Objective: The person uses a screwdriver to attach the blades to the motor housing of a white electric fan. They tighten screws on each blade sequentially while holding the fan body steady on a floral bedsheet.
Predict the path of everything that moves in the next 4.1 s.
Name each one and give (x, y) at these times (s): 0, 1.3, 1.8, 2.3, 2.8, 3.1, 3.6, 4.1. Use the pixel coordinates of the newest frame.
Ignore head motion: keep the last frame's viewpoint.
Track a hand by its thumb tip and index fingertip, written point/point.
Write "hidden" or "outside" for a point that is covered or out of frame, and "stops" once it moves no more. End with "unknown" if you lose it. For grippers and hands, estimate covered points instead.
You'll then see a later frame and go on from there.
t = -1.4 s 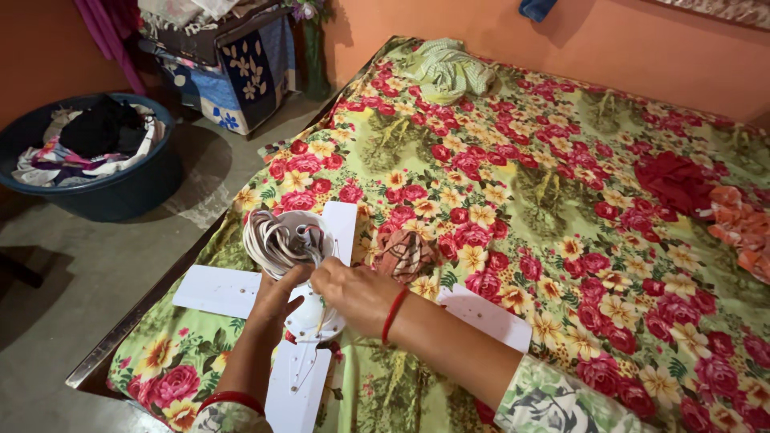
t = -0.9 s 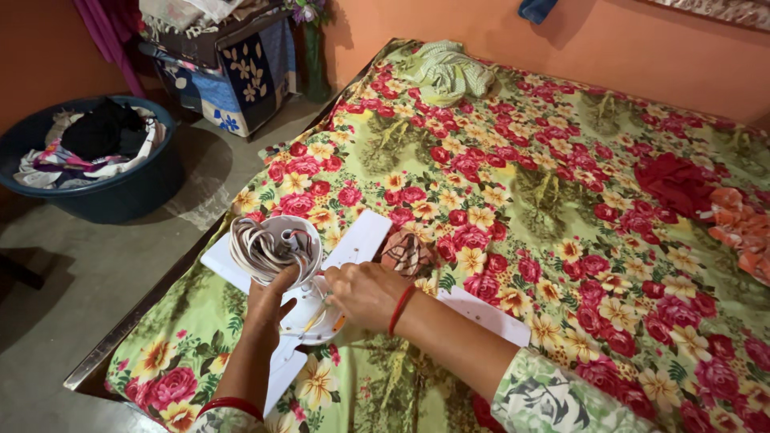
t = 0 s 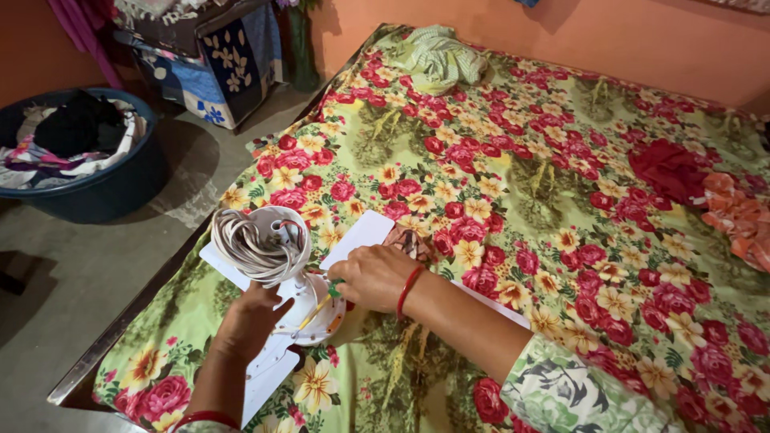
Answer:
white electric fan with coiled cord: (292, 292) (298, 289) (299, 293) (300, 295) (299, 304) (295, 304) (296, 312) (294, 301)
green and yellow screwdriver: (328, 298) (334, 288) (337, 288) (344, 288) (336, 304) (338, 304) (324, 318) (335, 305)
left hand: (271, 297)/(277, 266) (309, 272)/(295, 259) (296, 274)/(292, 269) (288, 270)/(278, 281) (294, 281)/(285, 274) (285, 282)/(284, 271) (294, 292)/(293, 287) (284, 282)/(282, 272)
right hand: (339, 287)/(337, 278) (353, 280)/(345, 265) (355, 281)/(346, 266) (363, 281)/(360, 269) (339, 291)/(350, 280) (343, 300)/(341, 290) (329, 312)/(338, 306) (350, 308)/(353, 291)

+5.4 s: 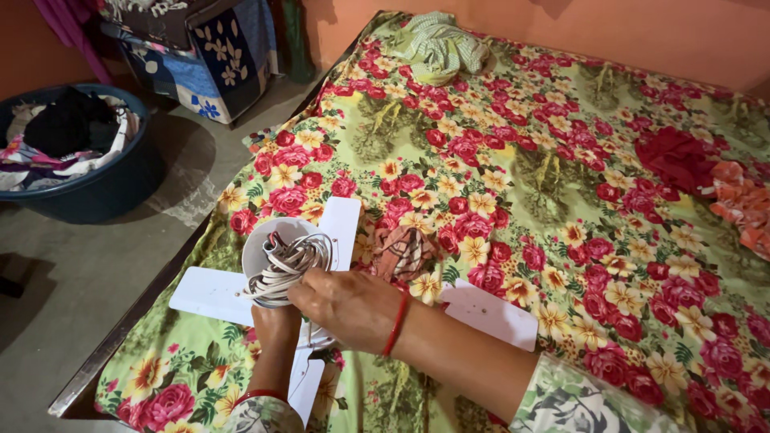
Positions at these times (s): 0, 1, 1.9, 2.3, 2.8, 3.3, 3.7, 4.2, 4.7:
green and yellow screwdriver: hidden (302, 313) (302, 313) (302, 313) (308, 311) (365, 257) (358, 231) stops
left hand: (293, 286)/(286, 285) (296, 288)/(290, 269) (287, 286)/(284, 278) (284, 290)/(275, 280) (291, 282)/(275, 271) (293, 274)/(284, 261) (289, 278)/(282, 265) stops
right hand: (314, 305)/(311, 300) (326, 311)/(297, 284) (325, 307)/(291, 287) (300, 304)/(308, 286) (299, 304)/(316, 283) (379, 236)/(368, 223) (376, 216)/(364, 205) (375, 220)/(363, 201) (373, 211)/(359, 197)

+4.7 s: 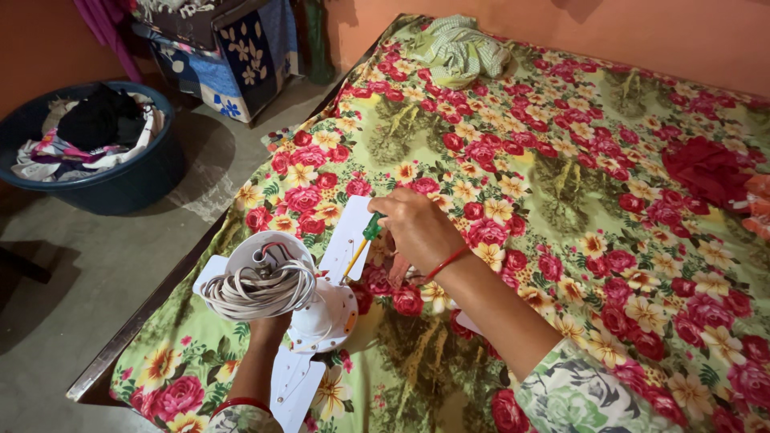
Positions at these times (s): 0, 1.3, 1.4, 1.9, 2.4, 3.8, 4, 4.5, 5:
white electric fan with coiled cord: (303, 310) (286, 294) (281, 300) (287, 317) stops
green and yellow screwdriver: (369, 235) (372, 235) (373, 234) (387, 234) (383, 238) (373, 238) (371, 239) (372, 245) (365, 259)
left hand: (299, 284)/(293, 272) (340, 285)/(341, 276) (337, 282)/(333, 272) (329, 315)/(319, 300) (319, 333)/(314, 308) (319, 316)/(317, 304) stops
right hand: (387, 218)/(373, 204) (390, 223)/(370, 217) (397, 227)/(375, 218) (388, 221)/(382, 216) (392, 223)/(376, 218) (383, 221)/(366, 217) (384, 223)/(364, 219) (375, 241)/(365, 228) (377, 259)/(357, 246)

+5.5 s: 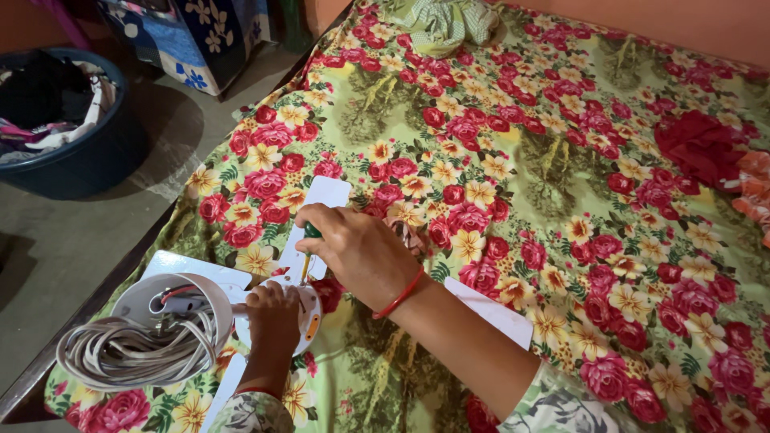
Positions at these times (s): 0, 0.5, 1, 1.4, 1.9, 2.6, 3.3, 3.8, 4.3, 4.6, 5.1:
green and yellow screwdriver: (309, 250) (311, 241) (317, 244) (317, 244) (318, 242) (316, 243) (315, 243) (316, 243) (340, 241) (351, 232) (354, 231)
left hand: (284, 311)/(284, 296) (284, 312)/(284, 296) (286, 310)/(285, 297) (287, 310)/(286, 295) (286, 310)/(285, 297) (286, 310)/(285, 298) (286, 311)/(284, 296) (285, 311)/(285, 295) (284, 312)/(284, 296) (299, 324)/(286, 295) (305, 328)/(290, 292)
right hand: (304, 246)/(307, 221) (310, 237)/(303, 215) (315, 234)/(313, 215) (314, 233)/(312, 214) (318, 233)/(318, 211) (314, 234)/(311, 211) (313, 236)/(313, 215) (314, 236)/(311, 215) (340, 223)/(341, 217) (368, 216)/(365, 199) (371, 215)/(368, 199)

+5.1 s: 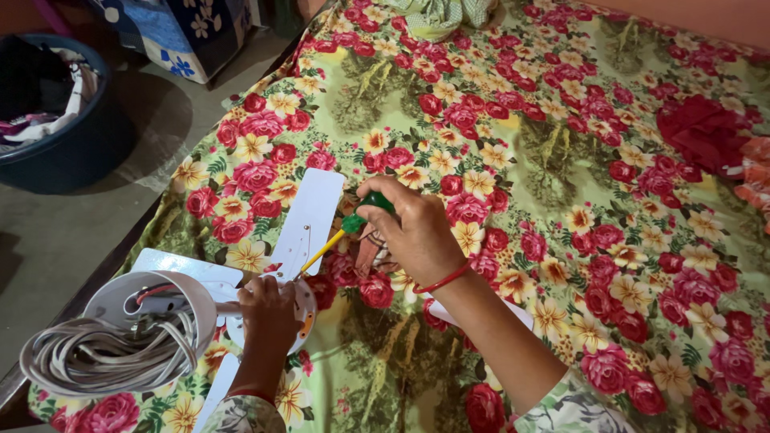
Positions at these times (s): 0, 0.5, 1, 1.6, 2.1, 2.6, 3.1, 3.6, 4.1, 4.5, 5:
green and yellow screwdriver: (348, 227) (308, 242) (306, 228) (300, 223) (295, 217) (291, 216) (293, 215) (294, 213) (295, 215) (300, 212) (298, 208)
left hand: (301, 325)/(284, 288) (303, 322)/(277, 277) (291, 317)/(280, 282) (291, 311)/(280, 279) (283, 308)/(274, 292) (278, 313)/(274, 292) (284, 319)/(277, 290) stops
right hand: (365, 210)/(361, 193) (307, 220)/(297, 209) (292, 208)/(314, 190) (293, 204)/(299, 178) (271, 193)/(298, 171) (280, 184)/(270, 163) (279, 173)/(272, 160) (276, 175)/(295, 161) (281, 184)/(288, 158) (291, 171)/(278, 151) (289, 172)/(296, 156)

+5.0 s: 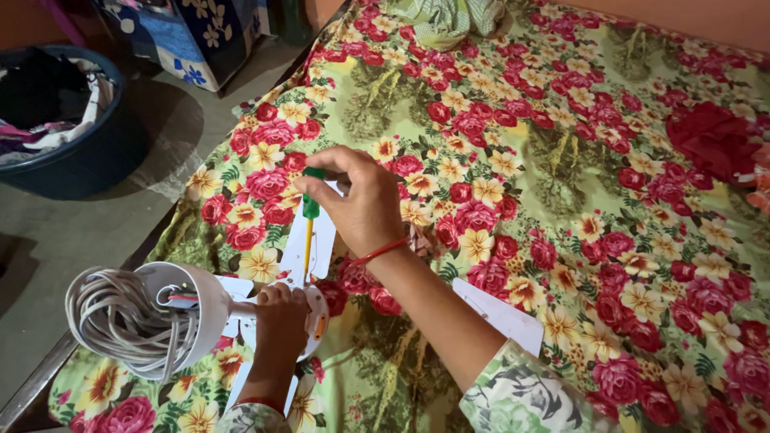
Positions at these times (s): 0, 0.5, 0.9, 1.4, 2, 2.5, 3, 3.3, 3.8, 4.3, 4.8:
right hand: (302, 181)/(309, 166) (303, 184)/(306, 171) (287, 193)/(300, 182) (303, 188)/(289, 169) (296, 186)/(299, 169) (311, 183)/(305, 168) (313, 181)/(301, 172) (294, 184)/(312, 164) (298, 185)/(306, 170) (308, 182)/(302, 163) (304, 183)/(298, 158)

